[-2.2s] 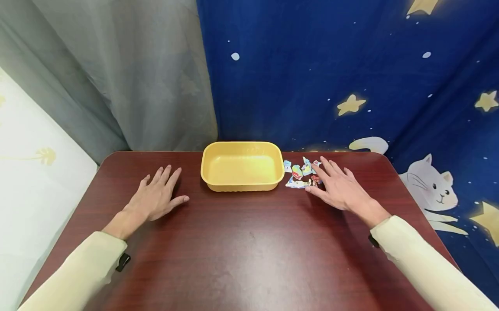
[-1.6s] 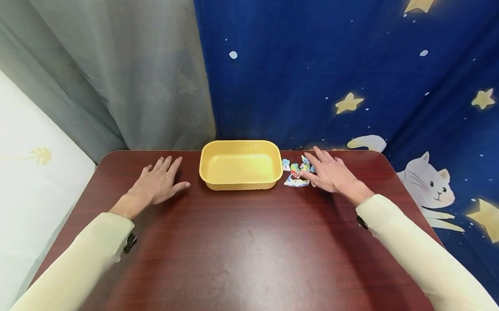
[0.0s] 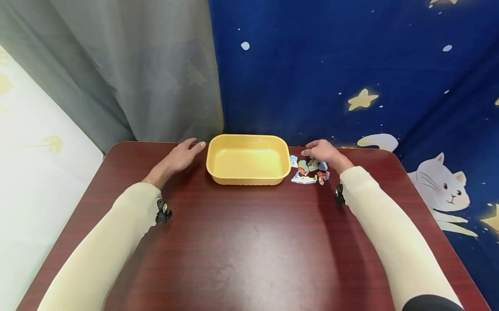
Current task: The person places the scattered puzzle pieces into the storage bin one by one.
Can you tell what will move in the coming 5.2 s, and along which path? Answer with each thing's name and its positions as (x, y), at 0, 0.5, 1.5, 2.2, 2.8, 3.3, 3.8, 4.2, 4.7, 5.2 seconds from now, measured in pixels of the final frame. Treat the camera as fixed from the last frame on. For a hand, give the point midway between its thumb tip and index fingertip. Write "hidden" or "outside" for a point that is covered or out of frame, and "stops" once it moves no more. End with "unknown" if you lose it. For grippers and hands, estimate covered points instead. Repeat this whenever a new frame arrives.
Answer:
small blue and white puzzle piece: (294, 161) (294, 161) (294, 161) hidden hidden (294, 155) (296, 148) (293, 146) (284, 143) (274, 142)
left hand: (194, 140) (200, 145) (204, 149) stops
right hand: (300, 150) (295, 152) (292, 161) (290, 160) (290, 158) (291, 151) (294, 145) (291, 141) (282, 140) (272, 139)

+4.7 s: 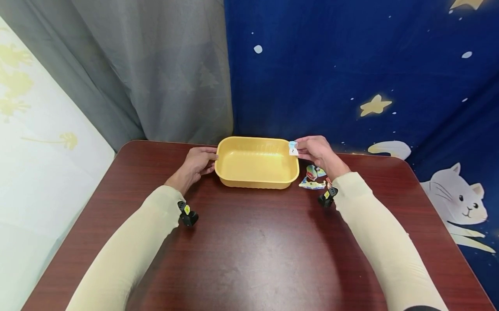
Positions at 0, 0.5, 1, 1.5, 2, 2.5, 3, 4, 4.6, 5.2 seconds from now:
small blue and white puzzle piece: (293, 148) (283, 146) (271, 149) (258, 153) (247, 156) (240, 159) (234, 159) stops
right hand: (291, 144) (280, 143) (269, 145) (255, 149) (244, 152) (237, 154) (232, 154) stops

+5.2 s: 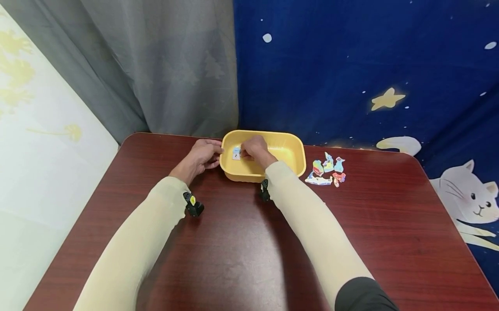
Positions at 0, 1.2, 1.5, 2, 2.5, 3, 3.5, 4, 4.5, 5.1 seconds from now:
right hand: (237, 150) (254, 133) (261, 132) (275, 133) (291, 136) (305, 141) (313, 148) (317, 155) (318, 159) (317, 165)

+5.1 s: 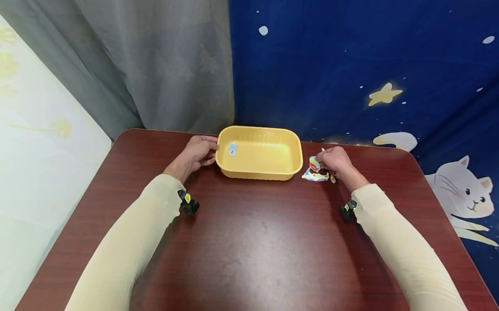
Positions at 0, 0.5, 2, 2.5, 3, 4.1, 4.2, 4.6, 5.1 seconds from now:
green, yellow and red puzzle piece: (315, 164) (315, 164) (313, 159) (316, 154) (315, 146) (299, 140) (297, 139) (288, 136) (277, 138)
right hand: (314, 161) (311, 161) (310, 155) (315, 151) (315, 143) (297, 136) (295, 136) (287, 136) (276, 138)

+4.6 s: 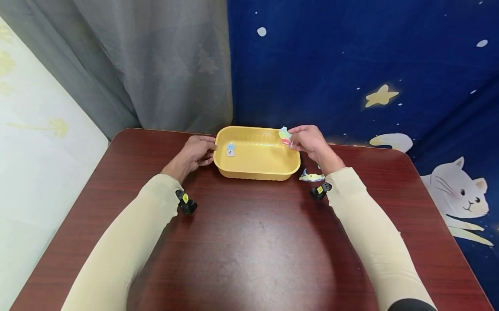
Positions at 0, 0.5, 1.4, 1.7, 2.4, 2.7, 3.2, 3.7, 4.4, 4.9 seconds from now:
green, yellow and red puzzle piece: (285, 136) (275, 138) (256, 144) (251, 147) (245, 149) stops
right hand: (285, 136) (274, 138) (255, 143) (250, 145) (245, 148) stops

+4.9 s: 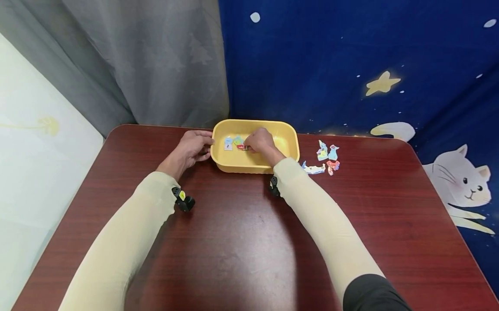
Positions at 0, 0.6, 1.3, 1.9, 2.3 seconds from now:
right hand: (242, 144) (241, 145) (244, 141) (255, 130) (268, 125)

